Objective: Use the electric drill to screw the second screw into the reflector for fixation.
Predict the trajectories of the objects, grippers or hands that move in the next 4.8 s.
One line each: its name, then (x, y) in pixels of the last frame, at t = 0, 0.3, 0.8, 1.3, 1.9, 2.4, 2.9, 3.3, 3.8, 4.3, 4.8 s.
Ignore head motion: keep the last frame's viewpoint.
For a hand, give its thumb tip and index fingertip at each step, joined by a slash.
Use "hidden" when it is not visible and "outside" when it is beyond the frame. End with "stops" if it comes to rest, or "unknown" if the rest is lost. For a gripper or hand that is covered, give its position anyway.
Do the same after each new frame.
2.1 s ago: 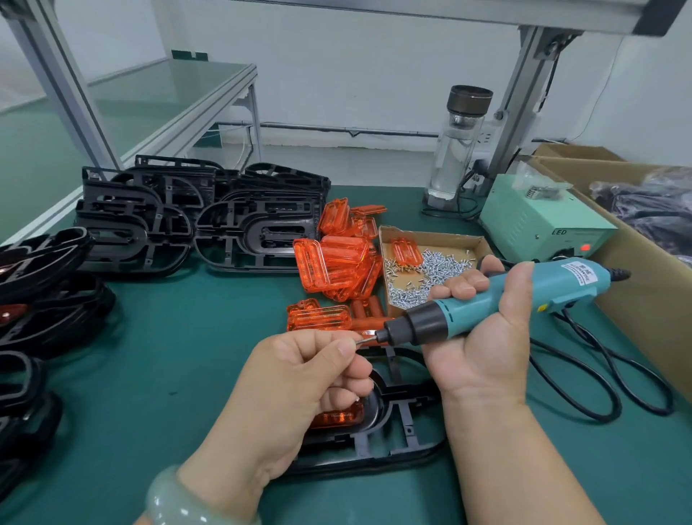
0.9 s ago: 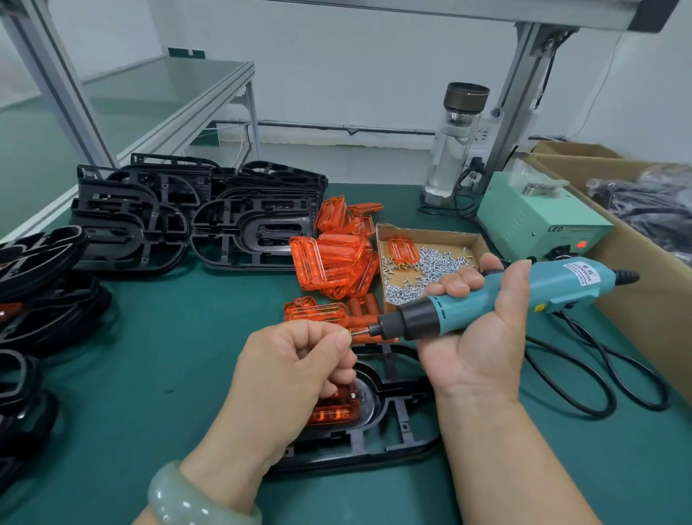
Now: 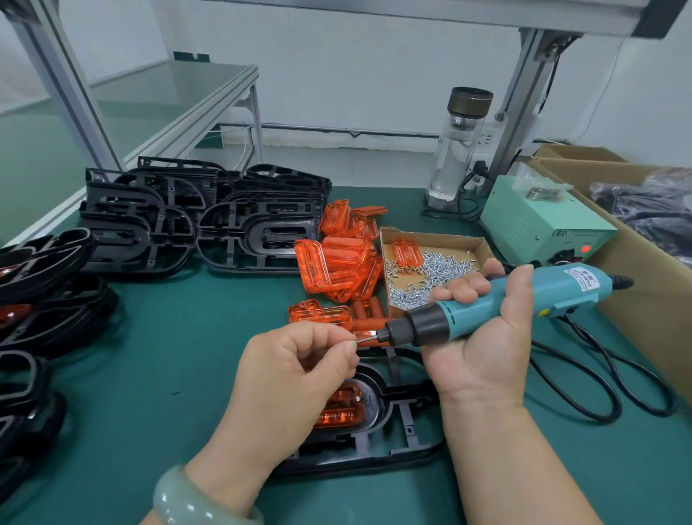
teal electric screwdriver: (503, 301) (500, 302) (500, 305) (501, 303) (458, 292) (441, 271) (427, 267) (395, 240) (391, 244) (409, 254) (414, 254)
black pedal with orange reflector: (357, 413) (357, 413) (357, 413) (354, 413) (369, 417) (367, 418) (364, 419) (365, 418) (369, 432) stops
small silver screw: (355, 342) (354, 345) (349, 347) (354, 347) (320, 396) (314, 404) (307, 412) (294, 420) hidden hidden hidden
left hand: (353, 347)/(364, 335) (352, 349)/(363, 329) (296, 380)/(302, 375) (311, 423)/(308, 379) (326, 422)/(328, 377) (327, 420)/(329, 377) (329, 422)/(331, 376) (332, 422)/(335, 373) (335, 427)/(335, 378) (337, 420)/(343, 373) (336, 422)/(340, 371)
right hand: (521, 263)/(493, 266) (519, 262)/(491, 269) (516, 262)/(489, 269) (518, 259)/(493, 269) (436, 247)/(436, 266) (394, 243)/(401, 259) (374, 248)/(382, 258) (331, 256)/(336, 248) (315, 278)/(317, 256) (344, 279)/(348, 271) (353, 265)/(351, 254)

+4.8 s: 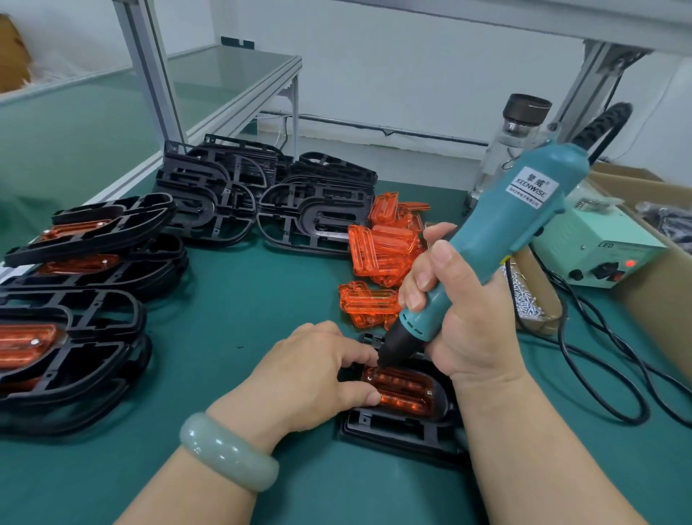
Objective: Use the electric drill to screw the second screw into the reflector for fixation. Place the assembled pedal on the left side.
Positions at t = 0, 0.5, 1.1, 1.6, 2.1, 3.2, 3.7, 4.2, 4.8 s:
teal electric screwdriver: (487, 240) (544, 240) (583, 297) (580, 308) hidden (547, 298) (544, 299) hidden hidden
black pedal with orange reflector: (416, 401) (423, 402) (421, 388) (444, 394) hidden (111, 234) (109, 234) (77, 243) (77, 243)
black plastic pedal base: (317, 214) (317, 214) (317, 214) (317, 214) (317, 214) (317, 214) (317, 214) (317, 214) (324, 193)
left hand: (384, 389)/(387, 346) (386, 393)/(390, 350) (383, 382)/(374, 343) (459, 388)/(477, 350) unknown
right hand: (426, 245)/(425, 235) (508, 213)/(496, 216) (563, 254)/(511, 242) (575, 262)/(539, 253) unknown

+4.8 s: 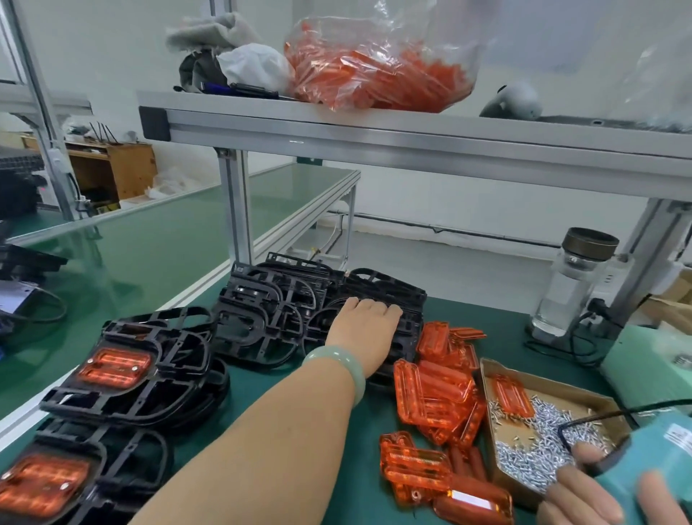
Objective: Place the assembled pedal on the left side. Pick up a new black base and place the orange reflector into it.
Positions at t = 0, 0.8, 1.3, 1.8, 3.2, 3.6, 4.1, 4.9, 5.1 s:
teal electric screwdriver: hidden (633, 505) outside outside outside outside stops
black plastic pedal base: (372, 332) (385, 304) outside outside outside stops
orange reflector: (416, 463) (416, 463) (416, 463) (416, 463) (420, 460) (402, 441) (427, 483) outside outside

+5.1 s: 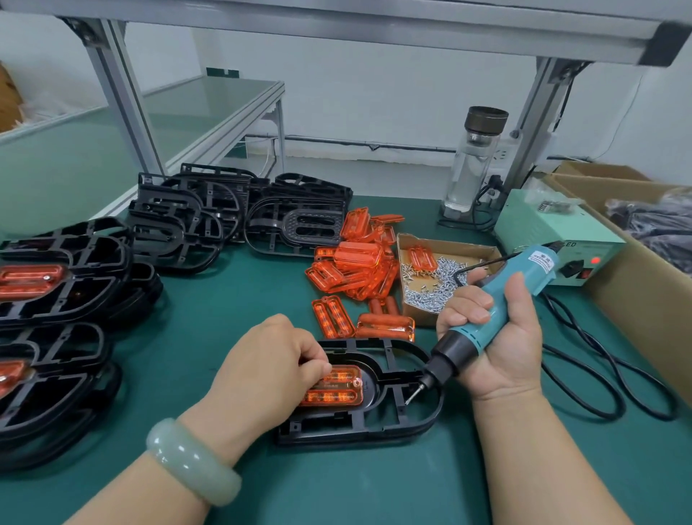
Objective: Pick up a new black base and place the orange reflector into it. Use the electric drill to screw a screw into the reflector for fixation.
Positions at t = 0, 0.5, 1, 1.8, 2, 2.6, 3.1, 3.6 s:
left hand: (331, 356)/(328, 368) (331, 359)/(331, 362) (332, 383)/(344, 375) (400, 281)/(416, 273) (428, 270)/(447, 263) (430, 277)/(431, 287) (444, 236)/(455, 234) (333, 282)/(351, 266)
right hand: (525, 277)/(478, 272) (523, 278)/(477, 272) (519, 277)/(474, 273) (520, 273)/(473, 271) (521, 271)/(474, 270) (521, 270)/(474, 269) (523, 266)/(476, 265) (517, 261)/(482, 264)

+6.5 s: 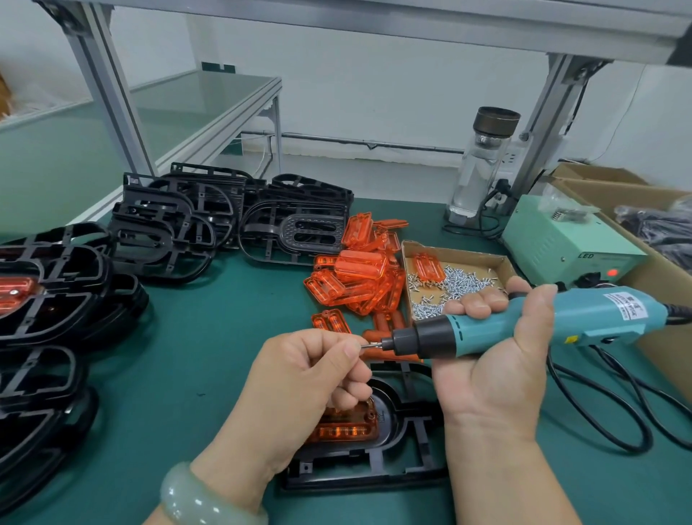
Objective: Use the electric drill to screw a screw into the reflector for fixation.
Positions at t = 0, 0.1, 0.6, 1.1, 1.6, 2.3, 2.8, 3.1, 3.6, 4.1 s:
teal electric screwdriver: hidden hidden hidden (555, 336) (553, 336) (556, 301) (525, 288) (514, 277) (489, 265) (461, 247)
small silver screw: (365, 346) (366, 347) (370, 359) (373, 370) (367, 379) (380, 403) (371, 418) (372, 417) (366, 423) (363, 428)
left hand: (355, 338)/(374, 354) (354, 340)/(374, 343) (328, 371)/(334, 376) (352, 393)/(356, 383) (367, 384)/(371, 379) (364, 405)/(369, 395) (358, 407)/(367, 404) (357, 407)/(366, 404) (358, 409)/(367, 398) (359, 410)/(365, 405)

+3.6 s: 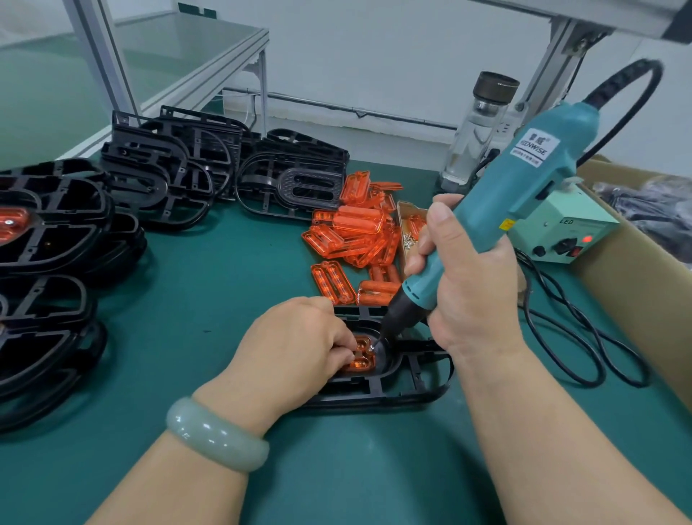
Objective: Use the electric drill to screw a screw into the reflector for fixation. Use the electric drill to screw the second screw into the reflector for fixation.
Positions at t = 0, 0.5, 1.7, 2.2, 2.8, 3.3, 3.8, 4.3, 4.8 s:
teal electric screwdriver: (492, 208) (469, 188) (476, 199) (498, 185) (524, 268) (516, 282) stops
left hand: (358, 345)/(365, 337) (358, 346)/(364, 343) (359, 343)/(364, 341) (358, 345)/(365, 339) (362, 349)/(368, 346) (424, 240)/(442, 235) (438, 264)/(438, 264) (435, 236)/(448, 233) (449, 221)/(451, 232)
right hand: (430, 207)/(433, 208) (394, 211)/(398, 204) (402, 220)/(406, 205) (423, 201)/(429, 190) (514, 231)/(507, 235) (517, 249)/(506, 249) stops

